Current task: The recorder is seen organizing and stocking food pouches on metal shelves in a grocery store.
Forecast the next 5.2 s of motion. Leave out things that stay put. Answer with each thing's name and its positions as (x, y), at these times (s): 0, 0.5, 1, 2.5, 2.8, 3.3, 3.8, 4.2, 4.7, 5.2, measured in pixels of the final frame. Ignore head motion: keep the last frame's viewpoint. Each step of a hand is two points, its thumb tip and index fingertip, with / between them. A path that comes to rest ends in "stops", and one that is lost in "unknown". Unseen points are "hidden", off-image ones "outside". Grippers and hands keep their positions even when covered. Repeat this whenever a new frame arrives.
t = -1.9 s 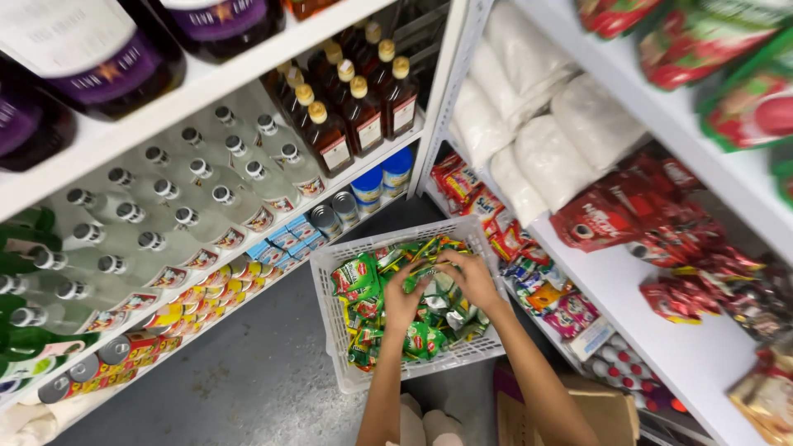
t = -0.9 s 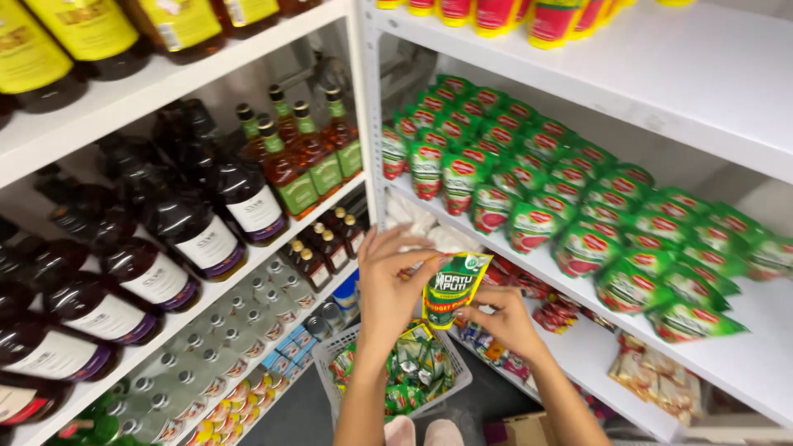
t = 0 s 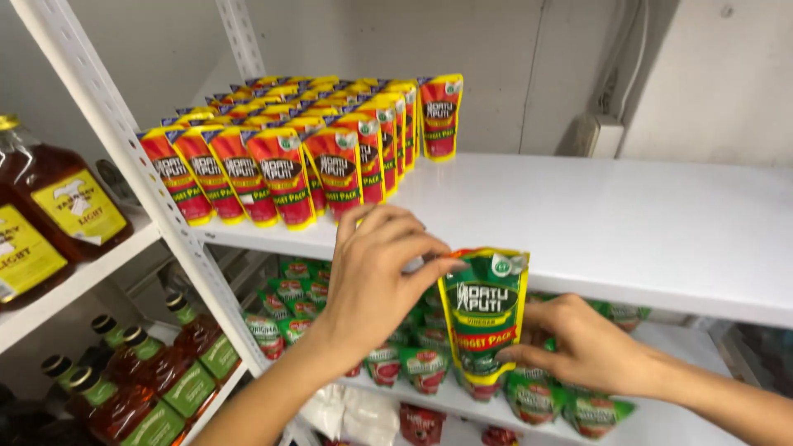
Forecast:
green Datu Puti vinegar pouch: (483, 317) (466, 175) (461, 160) (454, 143) (431, 139) stops
left hand: (456, 265)/(439, 253) (450, 126)/(444, 121) (445, 98)/(445, 105) (428, 100)/(441, 100) (423, 120)/(444, 80) (379, 184)/(406, 135) unknown
right hand: (504, 361)/(493, 337) (475, 208)/(475, 206) (476, 178)/(477, 177) (472, 167)/(469, 169) (478, 185)/(483, 172) (428, 276)/(419, 250) outside outside outside outside

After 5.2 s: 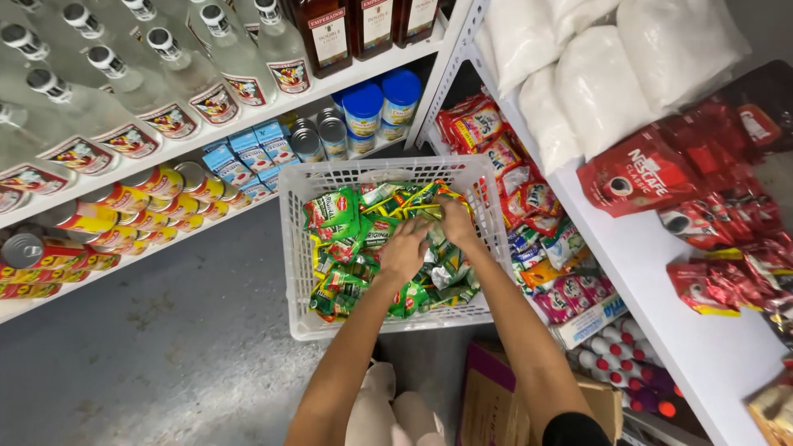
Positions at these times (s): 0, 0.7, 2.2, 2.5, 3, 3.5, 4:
left hand: (426, 243)/(431, 221) (421, 238)/(415, 226) unknown

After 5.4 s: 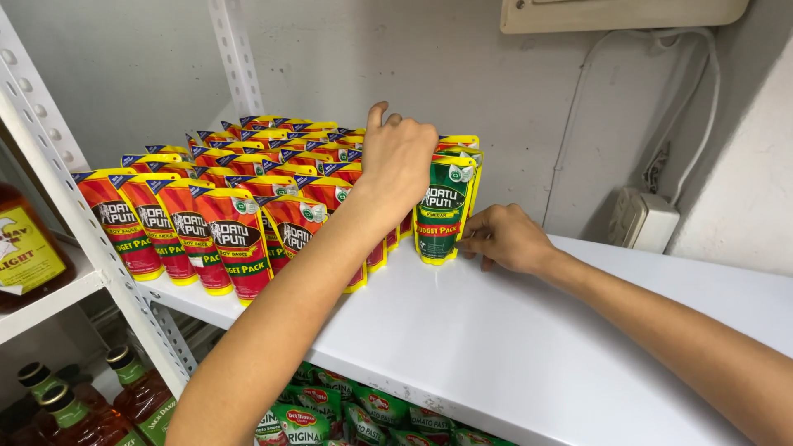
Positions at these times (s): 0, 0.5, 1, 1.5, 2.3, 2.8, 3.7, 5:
green Datu Puti vinegar pouch: (441, 209) (443, 212) (440, 205) (440, 202) (434, 193) stops
left hand: (410, 157)/(418, 154) (416, 159)/(416, 156) (408, 136)/(412, 145) (405, 155)/(425, 131) (338, 349)/(359, 282) outside outside outside
right hand: (463, 247)/(463, 245) (465, 251)/(468, 251) (458, 244)/(461, 246) (462, 253)/(467, 249) (370, 399)/(372, 355) outside outside outside

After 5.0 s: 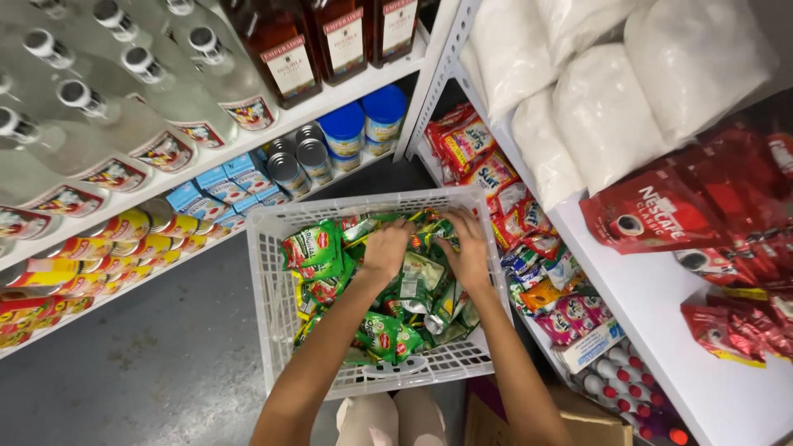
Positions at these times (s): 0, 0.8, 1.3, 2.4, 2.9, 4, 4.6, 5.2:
green Datu Puti vinegar pouch: (428, 235) (467, 267) outside hidden hidden hidden hidden hidden
left hand: (402, 238)/(411, 230) (467, 229)/(467, 204) unknown
right hand: (438, 239)/(445, 210) (462, 279)/(464, 265) outside unknown

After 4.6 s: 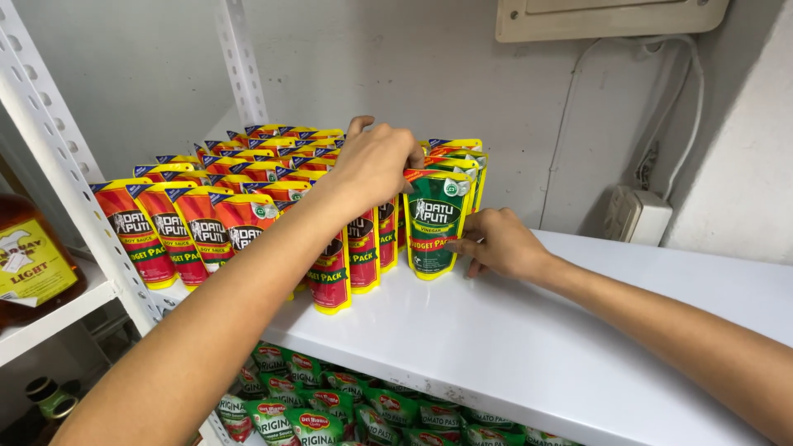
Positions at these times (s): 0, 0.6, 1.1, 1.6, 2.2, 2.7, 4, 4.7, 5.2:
left hand: (407, 187)/(416, 169) (405, 186)/(408, 173) (423, 184)/(428, 176) (415, 183)/(424, 179) (406, 210)/(435, 165) (320, 266)/(350, 233) outside outside outside
right hand: (450, 251)/(455, 248) (454, 266)/(457, 265) (455, 268)/(456, 267) (451, 272)/(457, 273) (457, 280)/(464, 274) (404, 361)/(393, 356) outside outside outside

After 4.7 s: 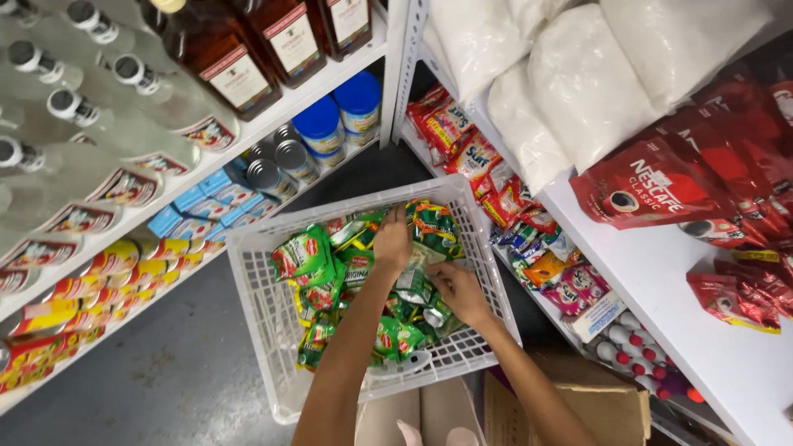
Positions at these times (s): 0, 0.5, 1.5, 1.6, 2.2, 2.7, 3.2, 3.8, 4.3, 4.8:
green Datu Puti vinegar pouch: (418, 278) (423, 277) (525, 369) hidden hidden hidden hidden hidden hidden hidden
left hand: (410, 227)/(402, 204) (401, 233)/(406, 230) (426, 369)/(429, 303) unknown
right hand: (434, 280)/(428, 269) (445, 280)/(440, 266) (469, 403)/(471, 325) outside/(511, 379) unknown

